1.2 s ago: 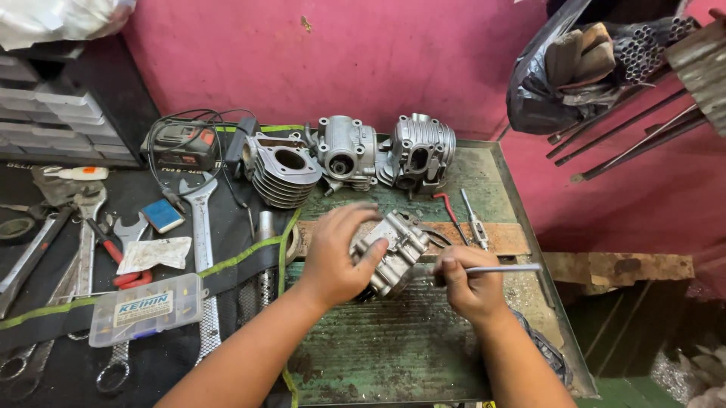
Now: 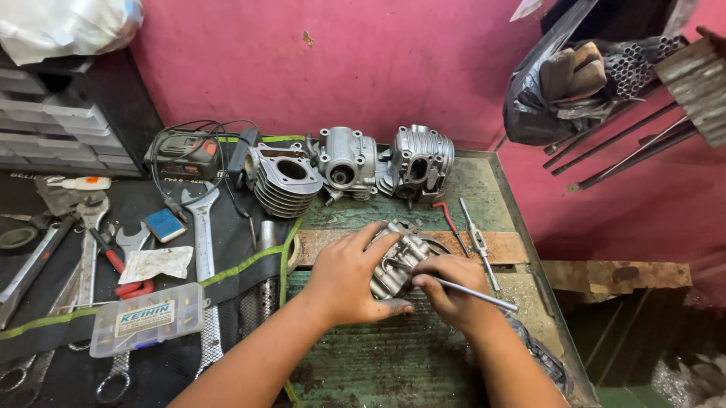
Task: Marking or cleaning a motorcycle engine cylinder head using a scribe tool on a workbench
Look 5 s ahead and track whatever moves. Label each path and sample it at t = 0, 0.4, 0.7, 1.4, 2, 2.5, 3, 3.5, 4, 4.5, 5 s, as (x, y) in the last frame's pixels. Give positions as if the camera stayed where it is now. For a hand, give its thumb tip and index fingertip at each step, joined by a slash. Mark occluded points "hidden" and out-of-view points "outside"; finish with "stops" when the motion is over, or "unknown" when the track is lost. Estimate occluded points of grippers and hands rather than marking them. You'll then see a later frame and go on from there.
right hand: (417, 276)/(412, 273) (420, 275)/(412, 269) (423, 283)/(419, 277) (415, 275)/(414, 272) (428, 278)/(429, 277) (423, 275)/(421, 278) (430, 279)/(431, 277) (413, 282)/(413, 278) (416, 278)/(408, 273) (404, 280)/(397, 273) (407, 273)/(403, 265)

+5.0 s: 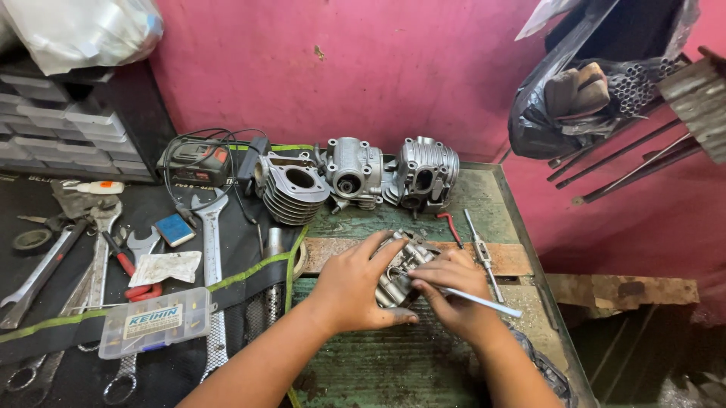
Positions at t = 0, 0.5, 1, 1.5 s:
thin metal scribe tool: (463, 295) (494, 279) (490, 267) (471, 283)
left hand: (416, 323)/(404, 240) (417, 310)/(399, 231) (402, 294)/(392, 230) (402, 291)/(390, 235)
right hand: (412, 282)/(408, 274) (441, 266)/(431, 264) (450, 250)/(446, 249) (425, 264)/(424, 264)

